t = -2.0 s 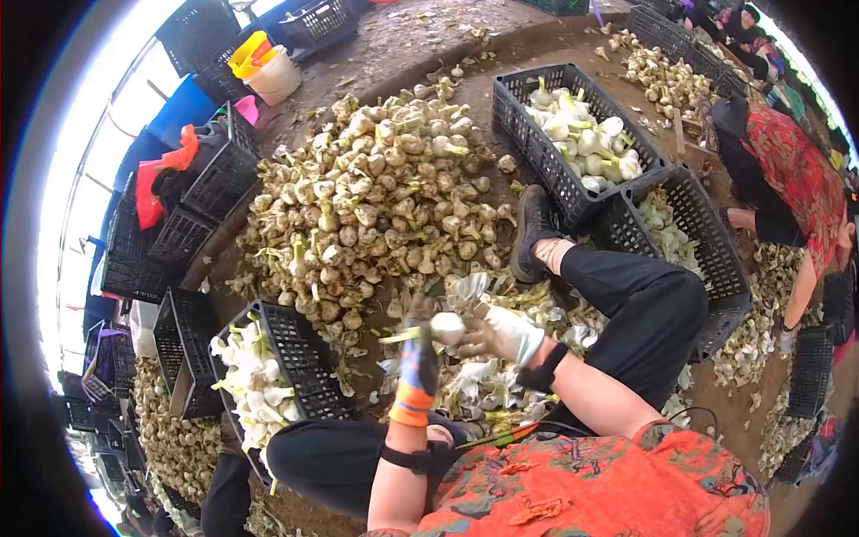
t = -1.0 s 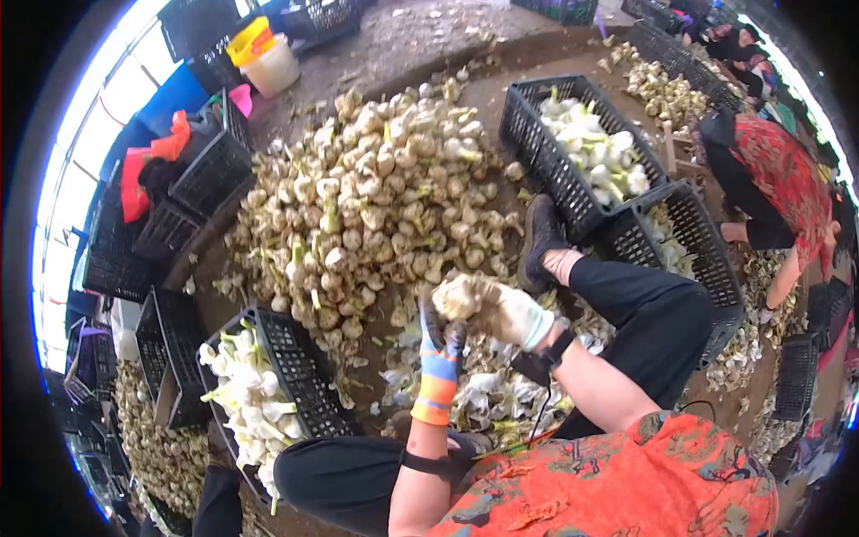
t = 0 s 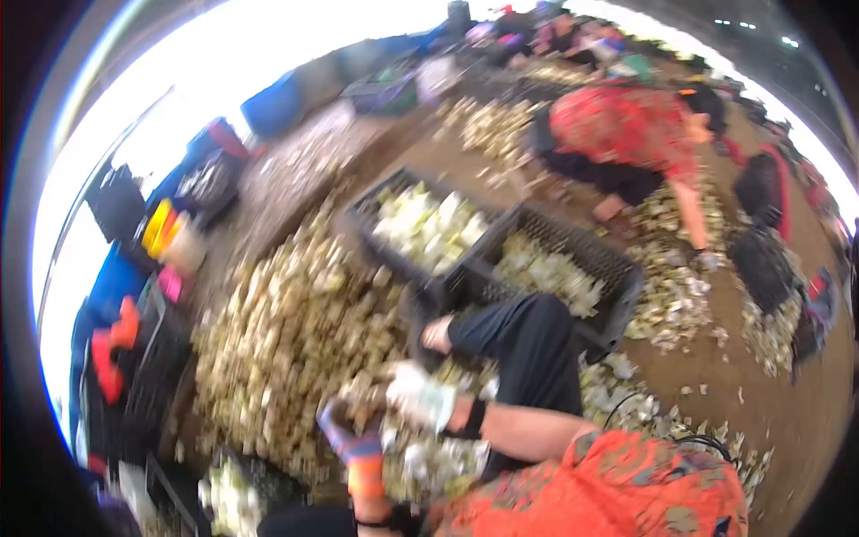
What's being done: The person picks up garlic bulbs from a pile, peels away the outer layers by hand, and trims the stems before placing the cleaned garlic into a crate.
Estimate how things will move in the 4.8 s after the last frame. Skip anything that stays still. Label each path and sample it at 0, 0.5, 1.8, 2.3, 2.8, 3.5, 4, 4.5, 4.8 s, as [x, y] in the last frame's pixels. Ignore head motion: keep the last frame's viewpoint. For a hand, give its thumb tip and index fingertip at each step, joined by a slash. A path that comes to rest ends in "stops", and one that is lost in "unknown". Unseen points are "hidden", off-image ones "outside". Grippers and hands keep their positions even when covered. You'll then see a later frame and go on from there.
garlic bulb: [362, 399] [336, 409] [344, 408] [344, 425] [362, 450] [363, 423] [363, 418] [358, 430] [344, 437]
left hand: [369, 409]/[340, 394] [365, 419]/[324, 405] [356, 426]/[324, 405] [353, 444]/[333, 411] [364, 462]/[352, 430] [334, 428]/[327, 423] [355, 434]/[342, 419] [345, 437]/[336, 431] [321, 434]/[317, 428]
right hand: [370, 399]/[357, 387] [358, 407]/[351, 404] [365, 411]/[352, 400] [356, 404]/[351, 402] [333, 405]/[321, 395] [368, 444]/[353, 422] [365, 416]/[359, 403] [360, 438]/[351, 415] [359, 425]/[340, 418]

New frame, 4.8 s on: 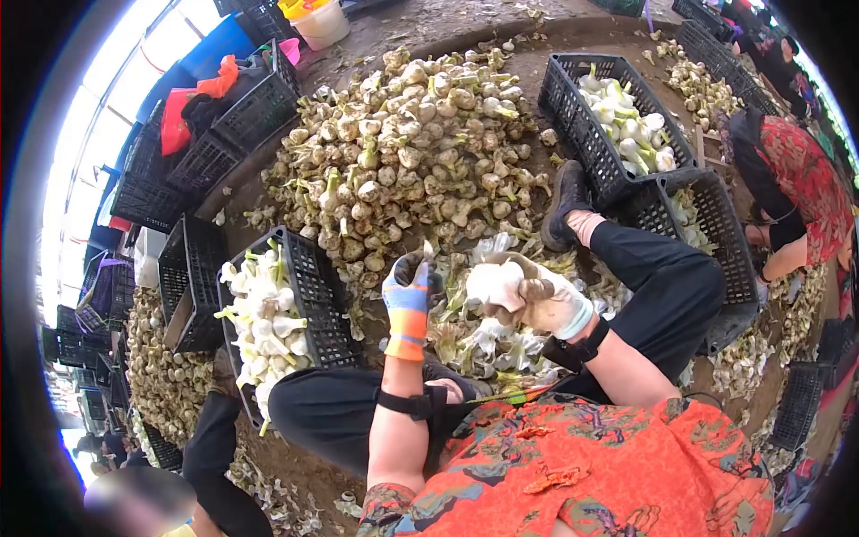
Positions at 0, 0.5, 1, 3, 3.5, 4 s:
garlic bulb: hidden hidden hidden [439, 240] [455, 271] [455, 281]
left hand: [437, 262]/[433, 252] [469, 271]/[469, 263] [475, 284]/[453, 250] [372, 264]/[387, 257] [481, 284]/[429, 245] [481, 303]/[430, 248]
right hand: [532, 283]/[497, 259] [505, 259]/[478, 275] [531, 243]/[487, 266] [448, 251]/[447, 227] [460, 256]/[458, 245] [491, 280]/[473, 258]

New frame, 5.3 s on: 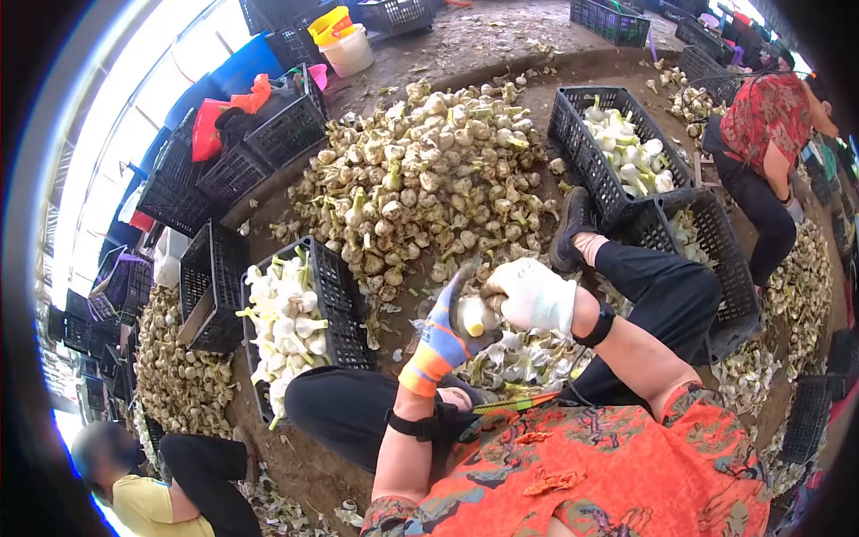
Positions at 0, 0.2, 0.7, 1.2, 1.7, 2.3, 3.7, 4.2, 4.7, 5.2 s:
garlic bulb: [475, 314] [480, 325] [459, 299] [466, 283] [484, 271] hidden hidden hidden hidden hidden
garlic bulb with long stem: [507, 137] [507, 137] [507, 137] [507, 137] [507, 137] [507, 137] [468, 268] [488, 284] [479, 294] [730, 251]
left hand: [496, 336]/[467, 271] [501, 337]/[475, 281] [435, 285]/[442, 280] [439, 274]/[456, 267] [452, 253]/[466, 246] [461, 265]/[437, 248] [477, 279]/[448, 246] [498, 298]/[483, 256] [510, 313]/[452, 247] [449, 270]/[406, 248]
right hand: [497, 305]/[494, 297] [499, 311]/[499, 305] [498, 299]/[501, 289] [486, 276]/[479, 271] [501, 262]/[487, 270] [515, 139]/[518, 134] [493, 270]/[484, 260] [522, 242]/[514, 231] [479, 294]/[467, 273] [588, 183]/[578, 185]

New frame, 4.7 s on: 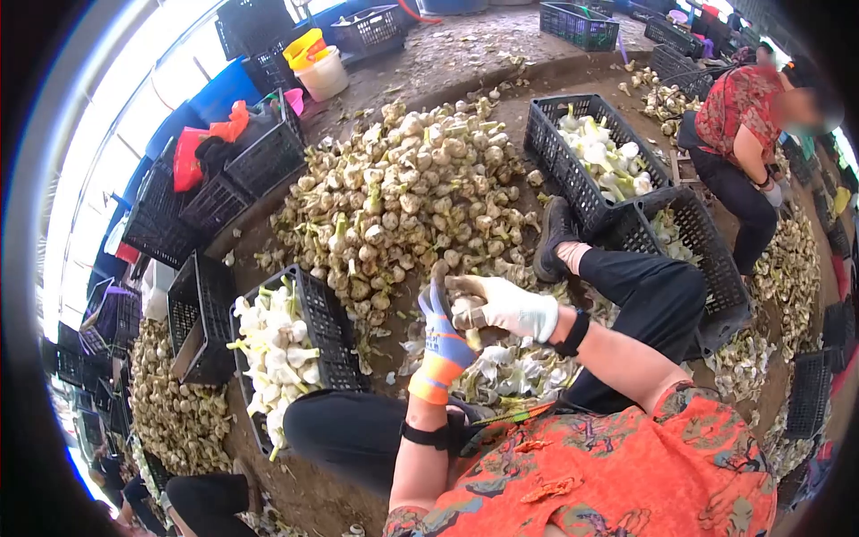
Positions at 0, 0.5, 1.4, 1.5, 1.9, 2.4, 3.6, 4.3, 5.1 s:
garlic bulb with long stem: [467, 313] [713, 245] hidden hidden hidden hidden hidden hidden hidden
garlic bulb with short green stem: hidden hidden [409, 282] [420, 287] [438, 306] [438, 301] [453, 306] [452, 310] [464, 322]
left hand: [499, 331]/[437, 270] [436, 293]/[392, 273] [431, 287]/[394, 269] [446, 298]/[398, 272] [468, 316]/[417, 283] [445, 310]/[424, 283] [480, 323]/[440, 287] [434, 308]/[451, 289] [495, 340]/[446, 277]
right hand: [467, 314]/[453, 294] [567, 194]/[557, 196] [436, 277]/[428, 261] [431, 275]/[425, 266] [450, 301]/[441, 288] [479, 298]/[468, 283] [456, 324]/[458, 296] [488, 299]/[471, 286] [489, 294]/[476, 276]

